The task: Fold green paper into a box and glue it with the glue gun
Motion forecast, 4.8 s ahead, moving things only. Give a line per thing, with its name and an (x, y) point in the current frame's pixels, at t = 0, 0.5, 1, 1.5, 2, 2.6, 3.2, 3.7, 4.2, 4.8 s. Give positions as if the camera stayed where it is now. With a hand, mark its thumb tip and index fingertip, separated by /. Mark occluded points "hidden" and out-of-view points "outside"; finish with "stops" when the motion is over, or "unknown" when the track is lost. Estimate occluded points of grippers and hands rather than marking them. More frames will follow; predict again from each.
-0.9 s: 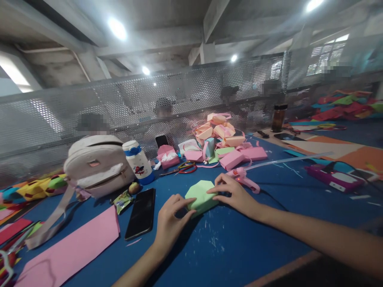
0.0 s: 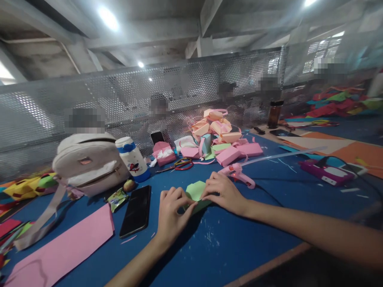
green folded paper box: (196, 194) (197, 199) (200, 197) (204, 206) (208, 210) (202, 212) (202, 215) (201, 214) (204, 221) (202, 224)
left hand: (197, 200)/(195, 207) (191, 203)/(188, 209) (184, 198)/(185, 182) (186, 203)/(190, 186) (203, 223)/(187, 182) (205, 238)/(183, 182) (190, 221)/(196, 187) (185, 196)/(194, 191) (195, 208)/(199, 209) (191, 216)/(187, 220)
right hand: (201, 199)/(201, 201) (206, 198)/(206, 199) (208, 192)/(207, 193) (209, 192)/(205, 187) (207, 197)/(202, 196) (211, 197)/(198, 193) (209, 196)/(208, 197) (207, 195)/(209, 196) (208, 205)/(209, 203) (209, 210)/(214, 210)

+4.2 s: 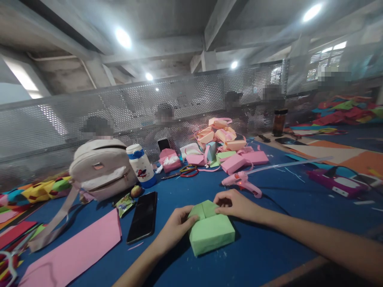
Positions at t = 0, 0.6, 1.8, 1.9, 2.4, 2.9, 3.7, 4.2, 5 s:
green folded paper box: (211, 229) (209, 232) (211, 238) (213, 240) (196, 202) (203, 201) (204, 203) (202, 203) (205, 204)
left hand: (202, 215)/(206, 216) (197, 223)/(193, 228) (180, 229)/(197, 228) (190, 228)/(197, 226) (183, 199)/(187, 202) (206, 218)/(205, 190) (212, 226)/(198, 176) (209, 221)/(190, 176) (209, 225)/(192, 178)
right hand: (214, 212)/(215, 211) (215, 217)/(221, 218) (231, 212)/(219, 221) (224, 210)/(216, 218) (217, 208)/(208, 190) (212, 211)/(206, 184) (216, 214)/(200, 201) (215, 214)/(201, 196) (219, 214)/(202, 194)

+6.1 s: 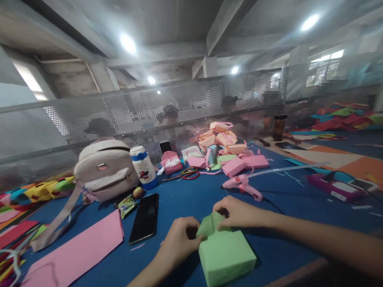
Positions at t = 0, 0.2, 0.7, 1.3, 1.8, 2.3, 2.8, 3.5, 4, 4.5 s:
green folded paper box: (225, 252) (220, 249) (223, 251) (222, 249) (222, 252) (207, 217) (211, 216) (204, 219) stops
left hand: (205, 234)/(198, 241) (201, 232)/(199, 238) (203, 230)/(208, 235) (183, 245)/(201, 233) (190, 239)/(201, 235) (193, 199)/(197, 201) (199, 221)/(210, 215) (209, 249)/(215, 209) (221, 247)/(213, 198) (217, 244)/(197, 186)
right hand: (219, 230)/(222, 224) (217, 231)/(222, 226) (219, 231)/(216, 234) (240, 221)/(222, 230) (237, 224)/(227, 229) (220, 197)/(215, 200) (222, 204)/(217, 209) (216, 207)/(214, 208) (215, 209)/(209, 199) (217, 216)/(206, 216)

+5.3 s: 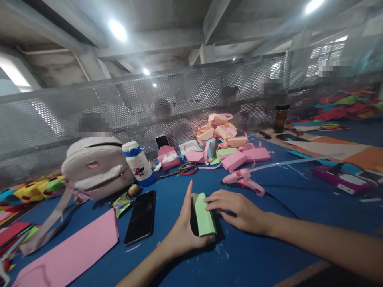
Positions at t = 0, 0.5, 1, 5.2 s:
green folded paper box: (204, 214) (204, 214) (197, 204) (206, 166)
pink paper sheet: (71, 251) (71, 251) (71, 251) (189, 221)
left hand: (211, 236)/(191, 182) (212, 239)/(192, 183) (205, 220)/(184, 176) (195, 172)/(193, 151)
right hand: (220, 210)/(205, 210) (215, 228)/(203, 204) (216, 221)/(203, 198) (255, 212)/(238, 190)

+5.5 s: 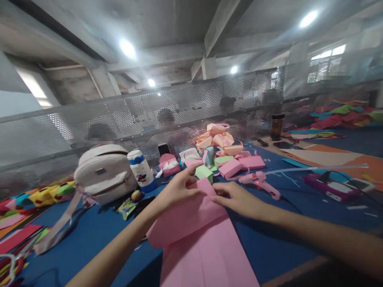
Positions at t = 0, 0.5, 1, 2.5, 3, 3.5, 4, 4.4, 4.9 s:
pink paper sheet: (197, 235) (211, 243) (220, 249) (220, 238) (228, 244) (226, 241) (228, 242) (231, 242) (232, 245)
left hand: (204, 192)/(203, 164) (183, 216)/(182, 216) (195, 220)/(188, 223) (189, 223)/(197, 219) (189, 213)/(190, 217) (186, 219)/(198, 215) (183, 225)/(197, 218) (183, 226)/(198, 220) (188, 214)/(192, 215)
right hand: (211, 199)/(214, 198) (223, 200)/(231, 206) (210, 215)/(201, 201) (219, 210)/(211, 205) (201, 207)/(202, 208) (205, 207)/(201, 213) (219, 205)/(209, 205) (231, 200)/(219, 198) (214, 202)/(213, 203)

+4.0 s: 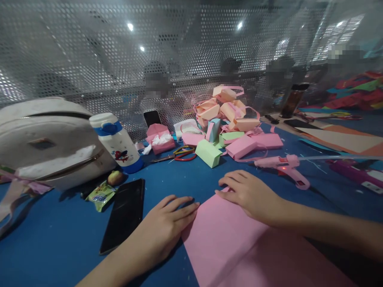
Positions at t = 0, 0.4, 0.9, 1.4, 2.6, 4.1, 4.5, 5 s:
pink paper sheet: (248, 247) (253, 247) (256, 253) (203, 242) (254, 253) (246, 253) (245, 252) (248, 260)
left hand: (183, 222)/(203, 212) (184, 225)/(205, 216) (191, 209)/(196, 210) (173, 179)/(179, 187) (217, 193)/(200, 203) (194, 204)/(195, 206) (189, 203)/(198, 204) (197, 209)/(193, 210)
right hand: (230, 194)/(216, 194) (245, 187)/(229, 184) (225, 191)/(223, 192) (222, 187)/(228, 190) (229, 177)/(223, 183) (207, 191)/(205, 195) (206, 199)/(202, 200) (207, 200)/(208, 201)

